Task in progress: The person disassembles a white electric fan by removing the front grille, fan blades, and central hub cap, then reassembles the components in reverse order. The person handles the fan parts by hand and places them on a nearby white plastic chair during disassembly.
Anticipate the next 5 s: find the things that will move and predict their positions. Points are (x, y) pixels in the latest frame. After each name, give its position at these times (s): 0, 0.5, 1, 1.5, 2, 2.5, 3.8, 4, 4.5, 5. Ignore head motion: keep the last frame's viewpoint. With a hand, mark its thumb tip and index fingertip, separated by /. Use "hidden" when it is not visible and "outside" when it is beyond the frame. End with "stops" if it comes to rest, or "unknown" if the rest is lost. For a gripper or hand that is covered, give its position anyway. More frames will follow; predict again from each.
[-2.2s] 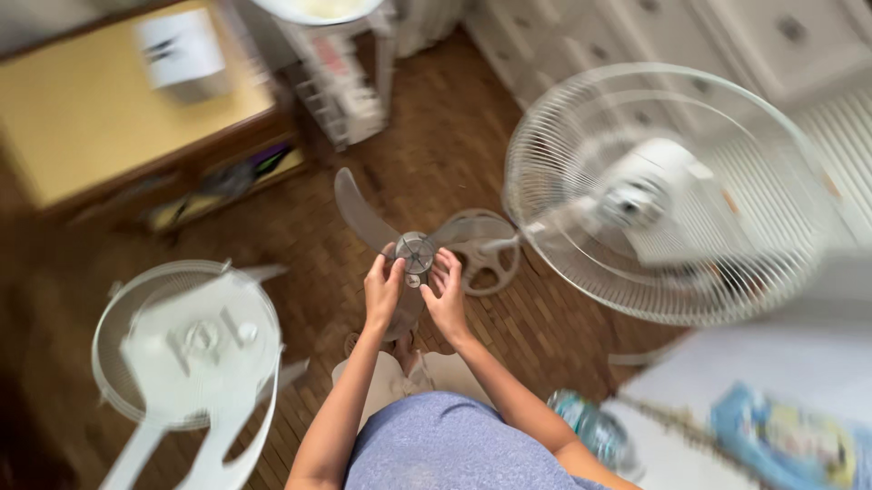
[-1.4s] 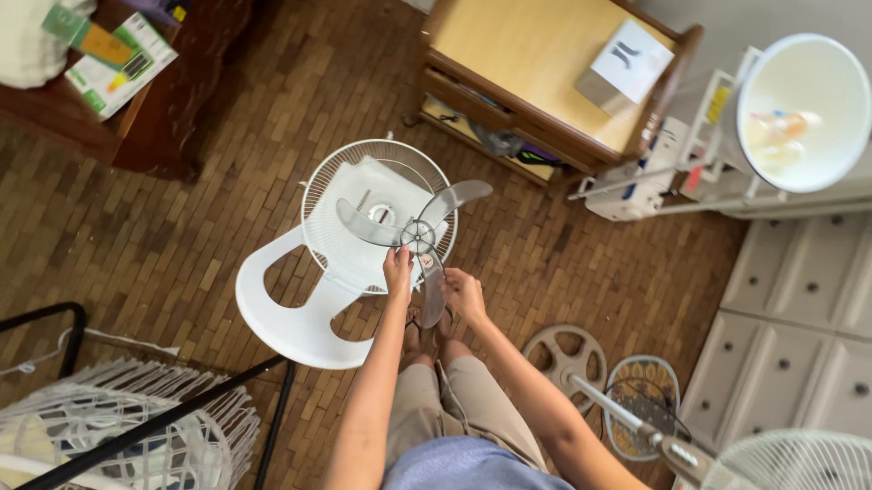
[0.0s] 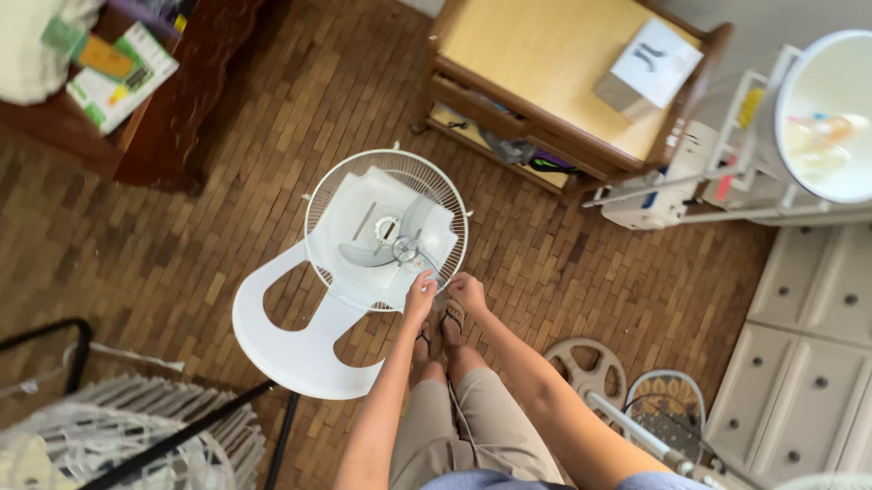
left hand: (435, 279)/(432, 267) (593, 319)/(584, 329) outside outside outside outside outside outside outside outside
right hand: (445, 284)/(449, 272) (579, 347)/(577, 347) outside outside outside outside outside outside outside outside

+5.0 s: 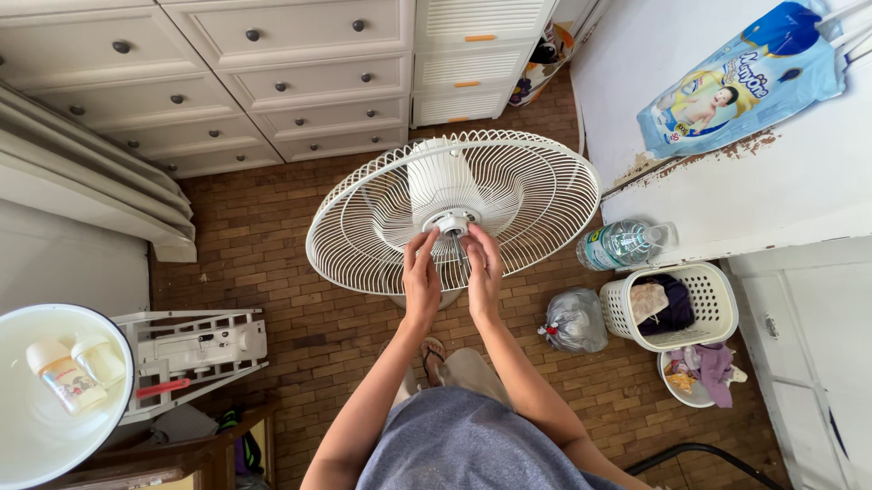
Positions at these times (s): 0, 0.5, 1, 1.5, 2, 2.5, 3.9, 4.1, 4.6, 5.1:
right hand: (474, 245)/(469, 228) (458, 241)/(459, 230) (465, 254)/(467, 249) (461, 243)/(464, 236) (459, 280)/(455, 270) (493, 238)/(477, 225) (477, 246)/(472, 230) (470, 248)/(463, 234) (477, 242)/(464, 227) (490, 243)/(478, 234)

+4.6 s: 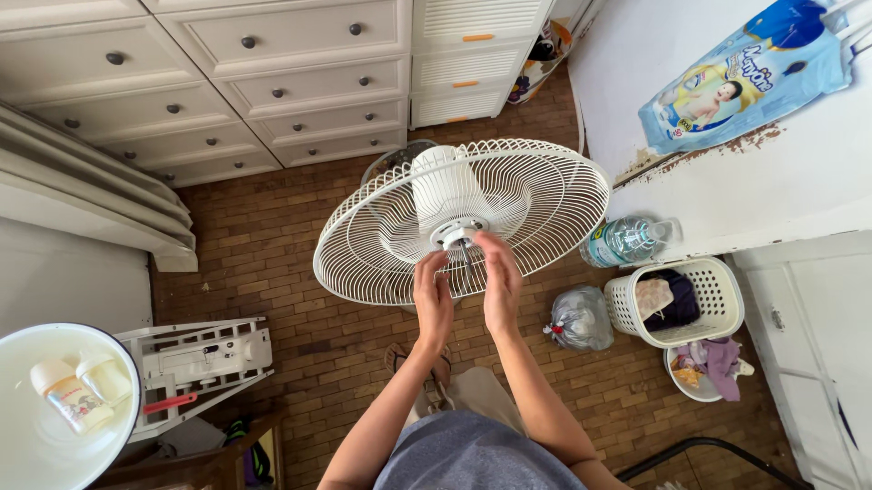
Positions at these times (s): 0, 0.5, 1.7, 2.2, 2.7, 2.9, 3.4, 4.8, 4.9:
white plastic locking ring nut: (459, 238) (465, 248) (458, 242) (457, 244) (457, 242) (459, 243) (464, 252) outside outside
left hand: (438, 276)/(442, 249) (436, 272)/(436, 245) (449, 267)/(437, 240) (443, 270)/(438, 245) (446, 269)/(437, 245) (444, 263)/(438, 244) (447, 273)/(449, 255) outside outside
right hand: (492, 254)/(478, 240) (504, 255)/(491, 245) (488, 260)/(487, 237) (495, 257)/(490, 241) (478, 258)/(484, 239) (474, 258)/(476, 242) (476, 264)/(474, 252) outside outside

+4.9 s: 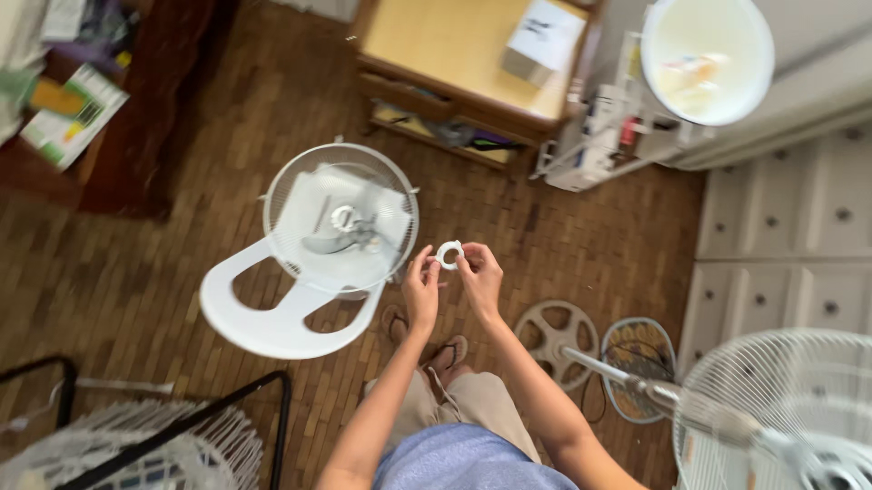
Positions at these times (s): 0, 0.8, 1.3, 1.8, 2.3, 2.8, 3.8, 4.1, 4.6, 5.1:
white plastic locking ring nut: (450, 255) (376, 257) (375, 250) (352, 263) stops
white wire rear fan grille with open hub: (811, 456) (811, 456) (811, 456) (811, 456) (811, 456) (811, 456) outside outside outside (697, 451)
left hand: (436, 264)/(431, 248) (352, 235)/(343, 228) (356, 226)/(355, 227) (402, 236)/(405, 231) (564, 339)/(568, 339) (732, 481)/(753, 479) (735, 429)/(743, 413) (729, 429)/(740, 427) (714, 426)/(725, 424) (662, 389)/(672, 380)
right hand: (460, 257)/(464, 250) (365, 232)/(369, 228) (357, 236)/(356, 221) (412, 248)/(410, 245) (585, 334)/(584, 328) outside outside outside outside outside

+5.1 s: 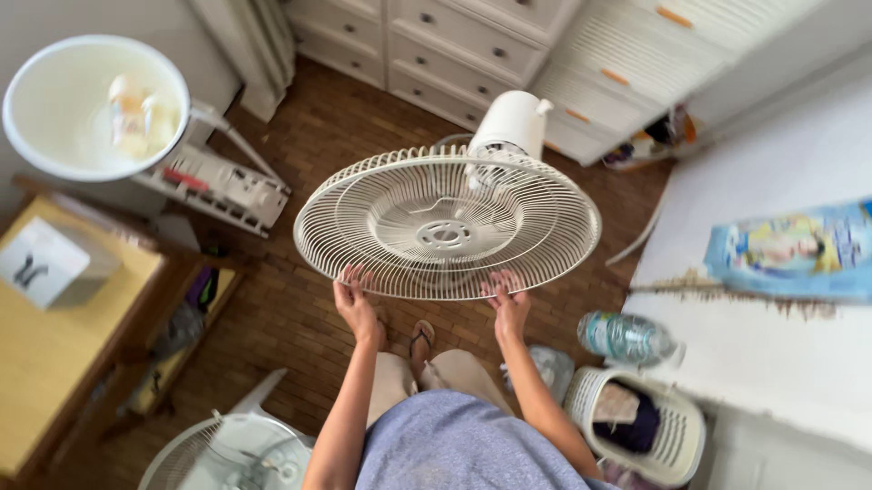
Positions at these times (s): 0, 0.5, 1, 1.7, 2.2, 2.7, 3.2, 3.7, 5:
white wire rear fan grille with open hub: (446, 231) (309, 289) (213, 416) outside outside outside outside stops
pedestal fan body with white motor head: (508, 135) (508, 135) (508, 135) (508, 135) (508, 135) (508, 135) (508, 135) (508, 135) (495, 219)
left hand: (355, 279)/(351, 266) (274, 403)/(264, 395) outside outside outside outside outside outside (469, 266)/(470, 246)
right hand: (500, 287)/(505, 272) (397, 305)/(393, 289) (283, 389)/(273, 378) outside outside outside outside (225, 464)/(228, 464) (467, 261)/(477, 255)

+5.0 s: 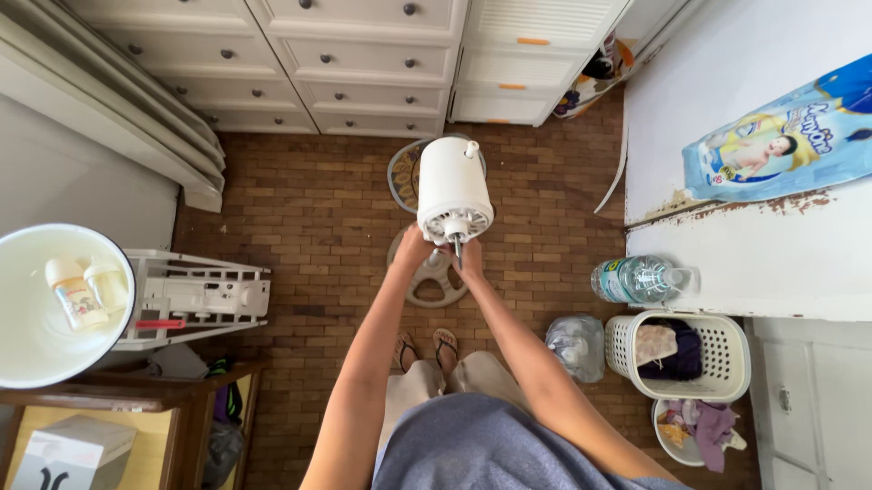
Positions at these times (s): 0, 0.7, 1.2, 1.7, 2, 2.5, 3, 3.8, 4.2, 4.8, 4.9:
pedestal fan body with white motor head: (454, 188) (441, 172) (444, 178) (448, 175) (448, 174) (451, 177) (449, 183) hidden hidden hidden hidden
left hand: (446, 246)/(438, 226) (433, 232)/(411, 205) (416, 209)/(408, 183) (419, 208)/(411, 182) (425, 215)/(411, 186) (426, 214)/(405, 184) (380, 326)/(373, 314) outside outside outside outside
right hand: (442, 242)/(450, 232) (494, 210)/(483, 189) (493, 213)/(482, 196) (483, 218)/(484, 199) (473, 218)/(484, 196) (478, 224)/(488, 201) (401, 293)/(396, 287) outside outside outside outside

